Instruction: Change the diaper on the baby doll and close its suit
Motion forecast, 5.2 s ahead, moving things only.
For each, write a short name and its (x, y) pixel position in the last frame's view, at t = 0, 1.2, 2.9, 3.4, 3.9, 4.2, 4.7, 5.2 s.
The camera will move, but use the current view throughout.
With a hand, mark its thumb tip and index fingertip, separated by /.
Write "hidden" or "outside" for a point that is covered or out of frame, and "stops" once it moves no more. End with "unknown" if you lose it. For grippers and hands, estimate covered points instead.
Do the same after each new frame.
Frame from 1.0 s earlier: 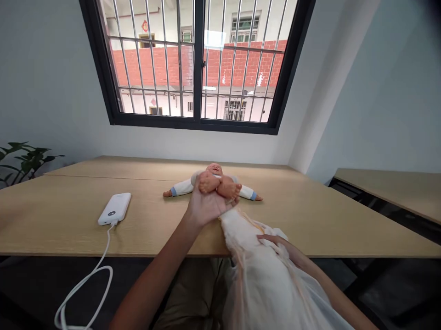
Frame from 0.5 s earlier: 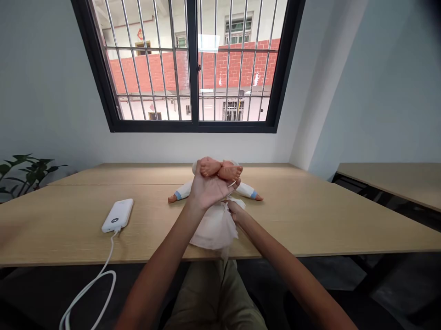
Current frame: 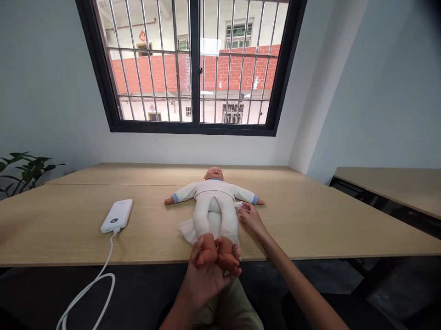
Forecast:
white disposable diaper: (214, 221) (213, 227) (217, 206) (216, 208) stops
left hand: (205, 239)/(222, 243) (183, 248)/(195, 247) (208, 189)/(201, 192) (234, 226)/(246, 211) (238, 205)/(239, 197) (234, 195)/(233, 193) (233, 194)/(233, 194) unknown
right hand: (238, 207)/(237, 205) (226, 240)/(217, 238) unknown

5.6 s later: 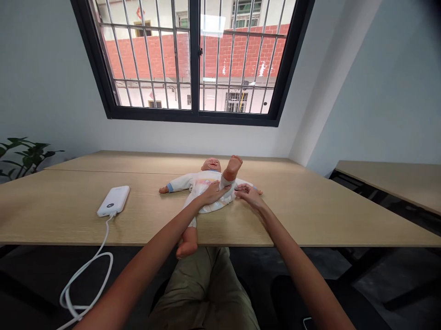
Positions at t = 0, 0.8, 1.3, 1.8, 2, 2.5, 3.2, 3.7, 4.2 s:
left hand: (232, 187)/(232, 190) (230, 183)/(230, 187) (229, 183)/(230, 186) (229, 185)/(229, 187) (230, 186)/(230, 189) (235, 203)/(237, 192) (227, 211)/(238, 194) (239, 201)/(232, 194) (241, 213)/(237, 203)
right hand: (236, 191)/(238, 187) (232, 198)/(232, 188) (232, 196)/(232, 189) (232, 194)/(231, 188) (233, 192)/(232, 187) (241, 184)/(246, 173) (238, 183)/(237, 178) (239, 183)/(243, 179) (219, 186)/(220, 182)

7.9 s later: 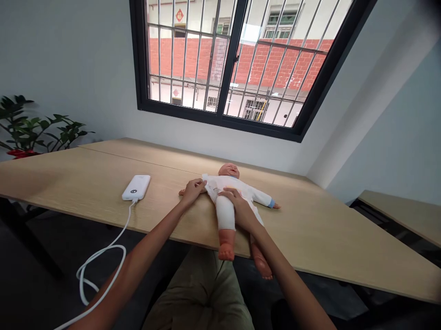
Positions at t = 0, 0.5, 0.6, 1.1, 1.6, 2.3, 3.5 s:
left hand: (208, 182)/(204, 188) (204, 175)/(202, 182) (203, 175)/(201, 181) (214, 179)/(212, 182) (225, 193)/(223, 198) (222, 183)/(220, 183) (209, 183)/(208, 191)
right hand: (228, 207)/(217, 194) (212, 197)/(210, 184) (206, 196)/(206, 193) (210, 195)/(209, 196) (229, 205)/(226, 199) (252, 187)/(255, 189) (250, 194)/(254, 199)

